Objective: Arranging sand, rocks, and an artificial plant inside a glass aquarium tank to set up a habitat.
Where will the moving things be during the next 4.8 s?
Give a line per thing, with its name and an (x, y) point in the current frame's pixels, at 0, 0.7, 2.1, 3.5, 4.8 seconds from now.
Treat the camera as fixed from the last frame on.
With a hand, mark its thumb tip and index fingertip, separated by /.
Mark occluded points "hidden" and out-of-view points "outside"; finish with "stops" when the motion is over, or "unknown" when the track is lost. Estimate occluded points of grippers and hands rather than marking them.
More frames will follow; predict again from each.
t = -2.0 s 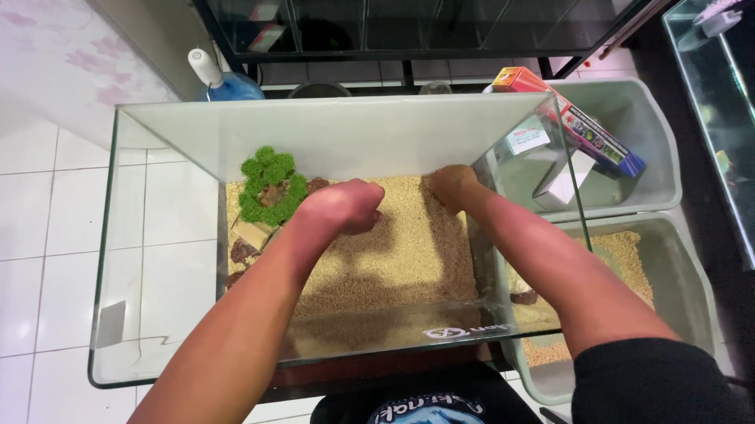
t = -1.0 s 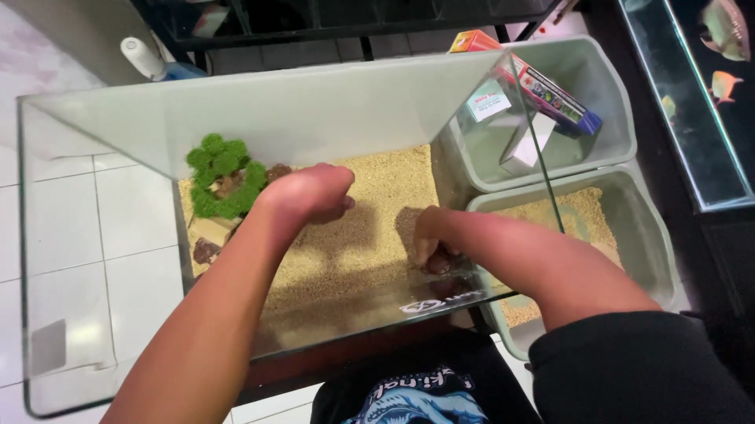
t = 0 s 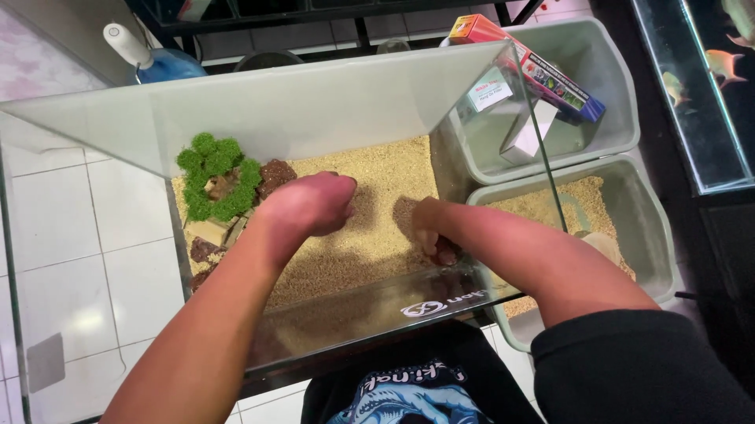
left hand: (342, 219)/(340, 217) (333, 219)/(336, 219) (335, 215)/(337, 212) (332, 209)/(337, 205) (483, 190)/(482, 156)
right hand: (436, 260)/(430, 245) (427, 262)/(427, 247) (430, 267)/(422, 245) (405, 226)/(409, 219) (513, 207)/(497, 188)

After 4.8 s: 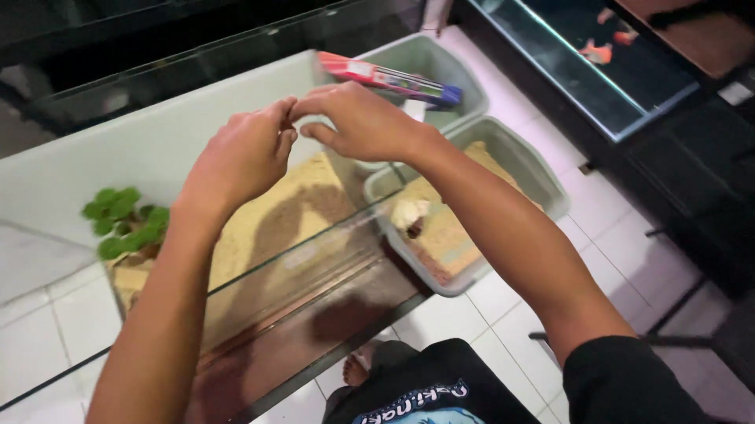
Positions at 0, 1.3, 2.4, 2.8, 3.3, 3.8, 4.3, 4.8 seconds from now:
small brown stones: (414, 230) (441, 207) (477, 131) (353, 124) (138, 231) (211, 191) (216, 199) (212, 201)
left hand: (292, 134)/(295, 117) (443, 210)/(436, 203) (480, 149)/(493, 108) (347, 156)/(344, 104) (129, 270)/(132, 214) (192, 205)/(196, 200) (182, 210)/(188, 210) (183, 209)/(189, 209)
right hand: (305, 132)/(291, 124) (452, 201)/(444, 191) (484, 122)/(469, 115) (373, 132)/(333, 102) (170, 231)/(129, 215) (229, 199)/(230, 187) (224, 207)/(229, 204) (226, 212)/(219, 211)

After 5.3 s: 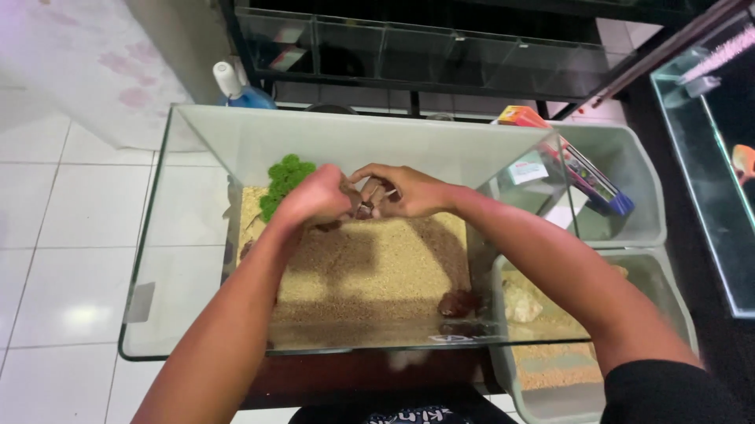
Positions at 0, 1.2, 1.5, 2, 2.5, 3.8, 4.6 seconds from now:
small brown stones: (370, 196) (375, 203) (376, 213) (368, 206) stops
left hand: (353, 214)/(348, 209) (355, 191)/(358, 174) (347, 211)/(361, 198) (349, 218)/(365, 212) (341, 215)/(359, 213) (357, 215)/(356, 211) (364, 225)/(364, 221)
right hand: (372, 214)/(354, 183) (381, 220)/(381, 202) (373, 219)/(374, 213) (365, 211)/(360, 203) (368, 217)/(369, 210) (390, 241)/(386, 240) (376, 254)/(380, 258)

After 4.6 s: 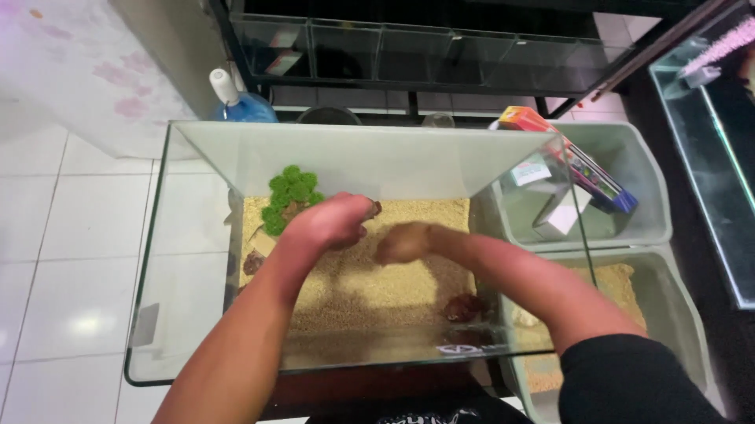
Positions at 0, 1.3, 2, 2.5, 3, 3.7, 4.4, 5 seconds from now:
cream-colored rock: (526, 317) (526, 317) (535, 302) (573, 305) (677, 285) (468, 222) (453, 216) (452, 201)
left hand: (367, 234)/(366, 230) (703, 346)/(719, 317) (540, 325)/(538, 289) (596, 340)/(575, 304) (735, 290)/(698, 277) (517, 270)/(484, 213) (482, 240)/(465, 210) (500, 225)/(477, 210)
right hand: (379, 261)/(383, 265) outside (622, 363)/(610, 342) (642, 352)/(630, 334) outside (555, 281)/(539, 237) (527, 208)/(513, 197) (543, 187)/(522, 192)

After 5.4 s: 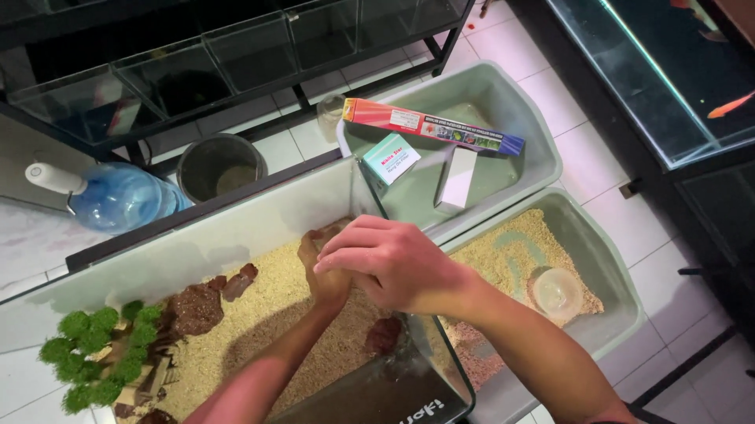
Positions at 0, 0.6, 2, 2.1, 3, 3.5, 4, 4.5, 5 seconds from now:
cream-colored rock: (332, 234) hidden (331, 250) stops
clear plastic cup: (557, 292) (557, 292) (557, 292) (557, 292) (557, 292) (548, 286) (543, 280) (540, 260) (477, 293)
left hand: (372, 260)/(355, 248) (374, 255)/(368, 244) (387, 408)/(380, 394) (392, 406)/(383, 384) (661, 340)/(650, 320) (538, 277)/(526, 262) (524, 261)/(522, 251) (519, 246)/(515, 238) (477, 240)/(477, 225)
right hand: (343, 254)/(328, 271) (341, 261)/(330, 271) (388, 385)/(366, 386) (390, 376)/(367, 380) (688, 370)/(694, 347) (563, 307)/(562, 299) (571, 292)/(568, 274) (555, 264)/(556, 245) (479, 320)/(475, 280)

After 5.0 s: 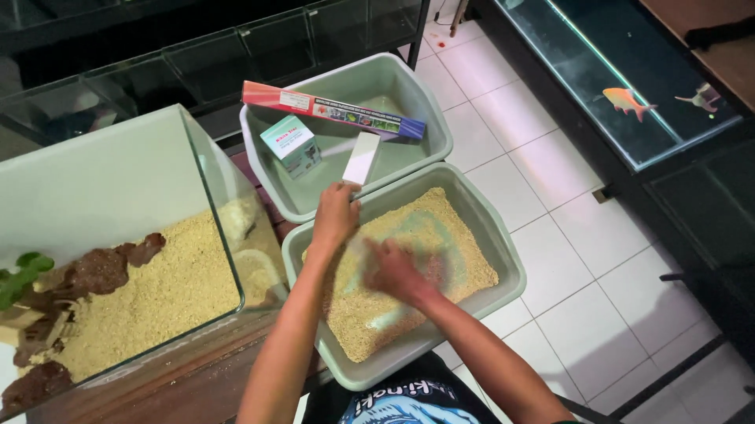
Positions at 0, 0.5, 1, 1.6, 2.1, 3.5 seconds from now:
clear plastic cup: (362, 257) (333, 271) (331, 257) (341, 275) (359, 327) (402, 262)
left hand: (356, 204)/(359, 190) (338, 208)/(348, 197) (335, 212)/(341, 194) (336, 211)/(343, 193) (331, 213)/(344, 200) (326, 217)/(343, 198)
right hand: (363, 282)/(363, 245) (345, 286)/(336, 280) (341, 268)/(328, 258) (364, 279)/(327, 281) (375, 332)/(356, 347) (421, 266)/(386, 248)

